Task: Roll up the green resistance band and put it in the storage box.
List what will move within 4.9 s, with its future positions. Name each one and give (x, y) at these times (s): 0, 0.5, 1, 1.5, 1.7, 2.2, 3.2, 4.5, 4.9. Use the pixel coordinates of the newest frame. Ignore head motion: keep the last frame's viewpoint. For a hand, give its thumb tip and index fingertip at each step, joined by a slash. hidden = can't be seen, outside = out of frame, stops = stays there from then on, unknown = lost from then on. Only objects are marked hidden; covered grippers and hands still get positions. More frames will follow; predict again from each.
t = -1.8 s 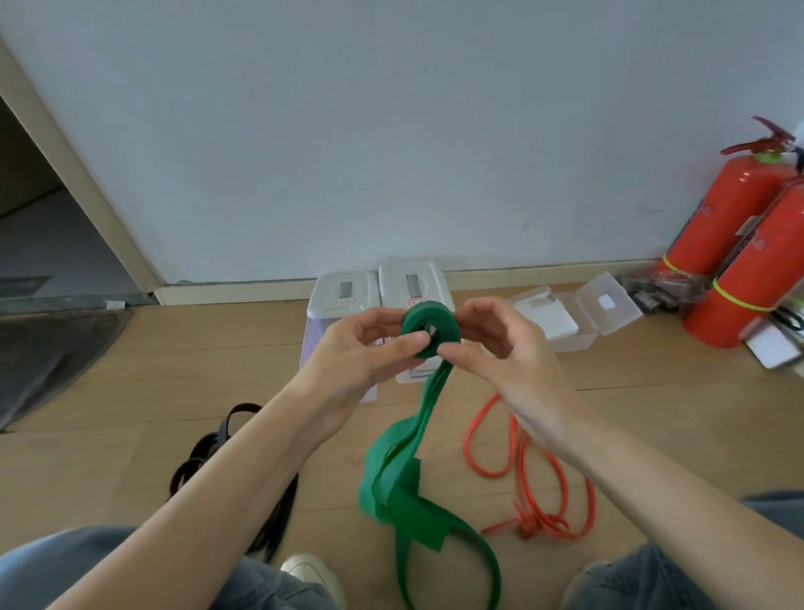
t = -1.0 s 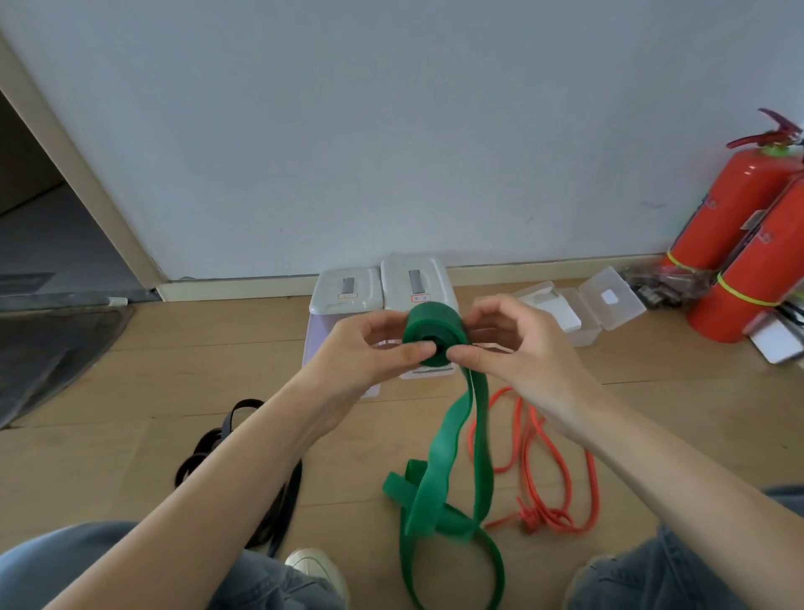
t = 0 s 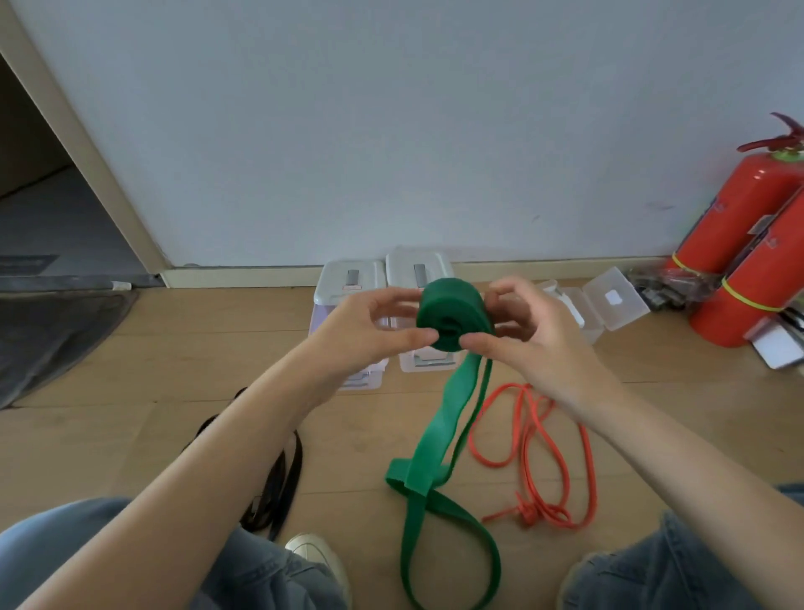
green resistance band: (452, 317) (441, 310) (455, 338) (452, 353) (440, 298) (462, 357) (450, 317) (449, 326) (457, 357)
left hand: (440, 332)/(437, 293) (426, 301)/(437, 281) (442, 330)/(443, 302) (444, 353)/(451, 326) (415, 292)/(426, 282) (455, 358)/(464, 322) (431, 311)/(440, 292) (424, 320)/(428, 303) (445, 355)/(447, 323)
right hand: (458, 340)/(477, 312) (459, 329)/(470, 293) (456, 342)/(460, 289) (459, 360)/(480, 317) (469, 335)/(486, 315) (459, 354)/(455, 323) (464, 329)/(491, 297) (476, 342)/(491, 307) (472, 354)/(483, 308)

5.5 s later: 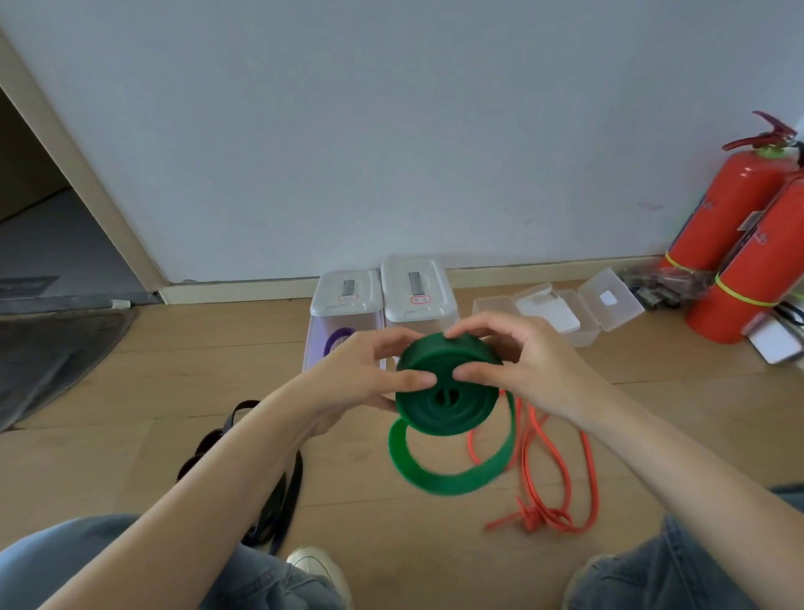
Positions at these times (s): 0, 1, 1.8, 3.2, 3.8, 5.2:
green resistance band: (447, 386) (445, 347) (441, 422) (411, 388) (497, 338) (499, 323)
left hand: (439, 377)/(444, 343) (418, 339)/(426, 316) (426, 405)/(438, 363) (393, 359)/(389, 345) (478, 311)/(475, 315) (479, 352)/(492, 331)
right hand: (447, 373)/(443, 332) (468, 338)/(467, 299) (443, 387)/(423, 350) (415, 448)/(414, 319) (486, 381)/(512, 321) (493, 338)/(517, 335)

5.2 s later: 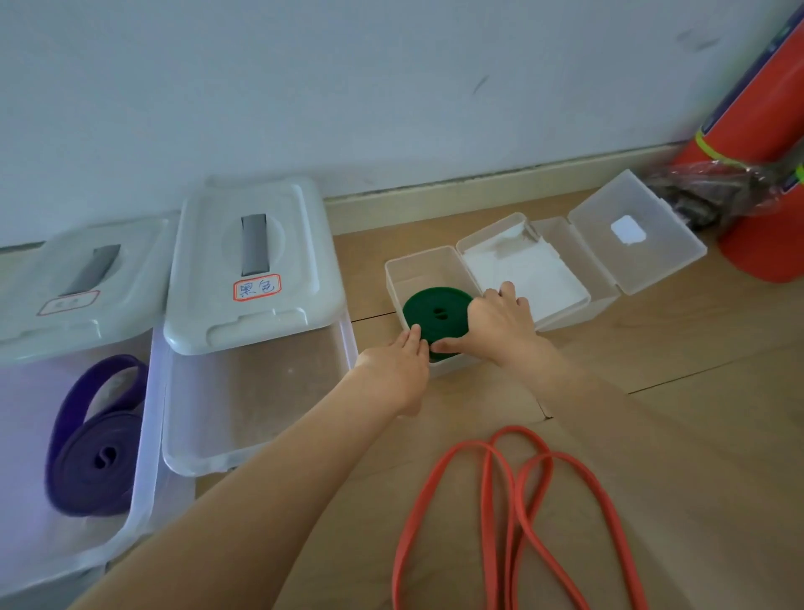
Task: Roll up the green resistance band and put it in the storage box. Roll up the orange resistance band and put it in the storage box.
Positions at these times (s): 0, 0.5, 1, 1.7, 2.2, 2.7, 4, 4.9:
green resistance band: (438, 317) (448, 317) (476, 418) stops
orange resistance band: (513, 509) (513, 509) (513, 509) (492, 534) (472, 536) outside (311, 484) (357, 467)
left hand: (405, 378)/(426, 326) (404, 376)/(423, 326) (417, 547)/(425, 495) outside unknown
right hand: (429, 340)/(474, 325) (435, 344)/(473, 319) (500, 529)/(510, 486) outside unknown

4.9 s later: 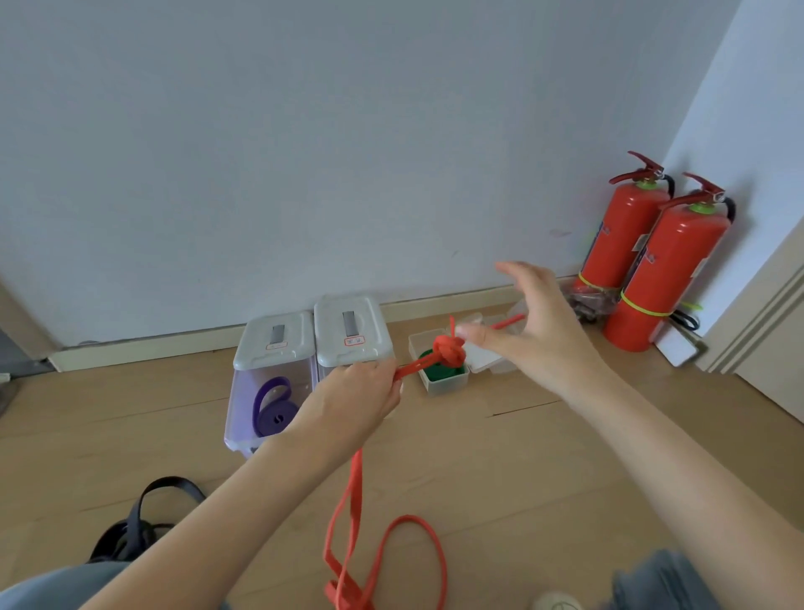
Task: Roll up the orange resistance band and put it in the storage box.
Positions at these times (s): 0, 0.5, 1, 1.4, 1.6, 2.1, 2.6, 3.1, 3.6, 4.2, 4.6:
orange resistance band: (408, 370) (418, 404) (405, 384) (410, 402) (364, 355) (399, 409) (390, 411) (380, 401) (378, 360) (422, 362) (446, 354)
left hand: (399, 362)/(388, 368) (439, 394)/(439, 401) (428, 361)/(436, 364) (433, 381)/(427, 384) (422, 261)/(417, 265) (444, 377)/(427, 358) (444, 363)/(448, 360) (448, 354)/(447, 364) (410, 294)/(407, 316) (422, 382)/(417, 396) (445, 365)/(433, 382)
right hand: (456, 321)/(494, 253) (431, 383)/(444, 391) (439, 322)/(435, 320) (440, 335)/(435, 327) (474, 282)/(469, 271) (446, 350)/(455, 325) (452, 355)/(462, 326) (460, 378)/(465, 333) (480, 319)/(491, 302) (470, 331)/(472, 315) (442, 369)/(438, 361)

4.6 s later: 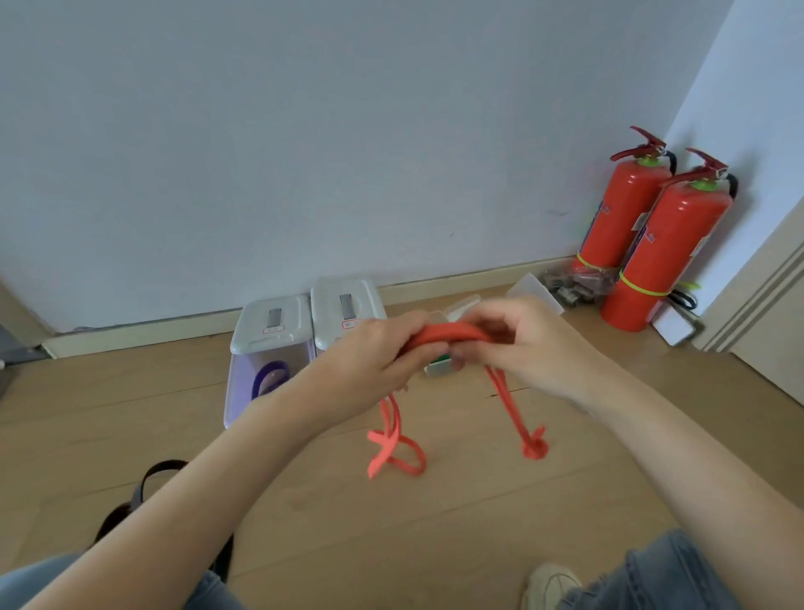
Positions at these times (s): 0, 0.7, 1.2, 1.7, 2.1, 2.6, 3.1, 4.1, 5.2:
orange resistance band: (446, 333) (435, 354) (454, 343) (442, 318) (444, 358) (448, 390) (435, 423) (492, 423) (515, 436)
left hand: (445, 345)/(433, 362) (442, 363)/(435, 378) (443, 335)/(431, 356) (403, 376)/(397, 386) (444, 364)/(432, 379) (445, 371)/(431, 387) (438, 377)/(416, 390) (418, 355)/(397, 382) (441, 369)/(446, 366)
right hand: (442, 349)/(438, 340) (432, 368)/(427, 367) (460, 404)/(446, 365) (475, 328)/(465, 328) (437, 367)/(433, 364) (438, 416)/(424, 378) (463, 426)/(442, 370) (464, 376)/(449, 332) (443, 352)/(433, 347)

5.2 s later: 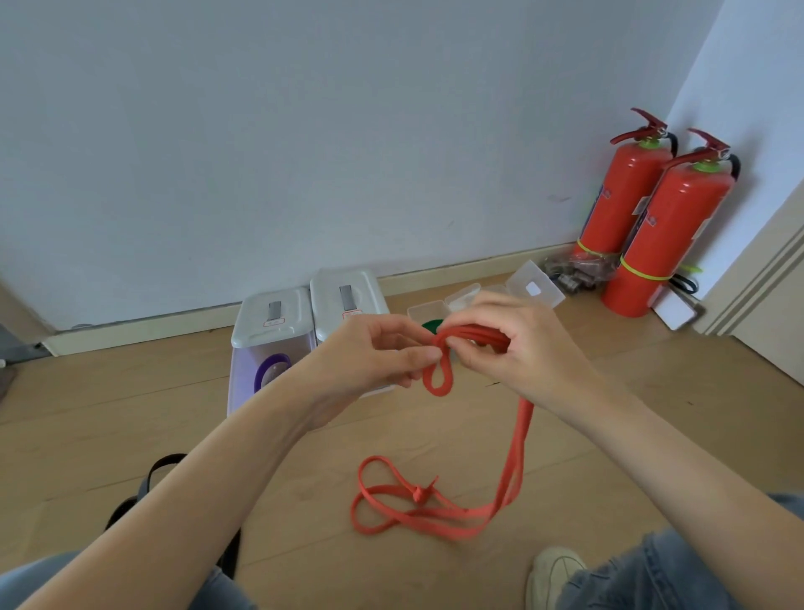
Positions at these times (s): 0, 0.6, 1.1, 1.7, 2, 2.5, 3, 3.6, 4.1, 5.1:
orange resistance band: (521, 421) (530, 423) (522, 447) (457, 404) (449, 347) (427, 318) (428, 336) (428, 329) (417, 308) (426, 329)
left hand: (445, 356)/(450, 353) (423, 338)/(432, 338) (433, 398)/(442, 392) (430, 317)/(434, 326) (427, 350)/(431, 333) (423, 321)/(423, 317) (427, 346)/(424, 336) (432, 344)/(424, 330) (413, 312)/(420, 303) (427, 346)/(421, 332)
right hand: (447, 339)/(437, 334) (426, 349)/(429, 321) (427, 385)/(412, 371) (413, 341)/(440, 318) (433, 350)/(413, 332) (429, 332)/(443, 308) (434, 332)/(436, 304) (441, 338)/(439, 312) (439, 318)/(444, 304) (442, 336)/(447, 315)

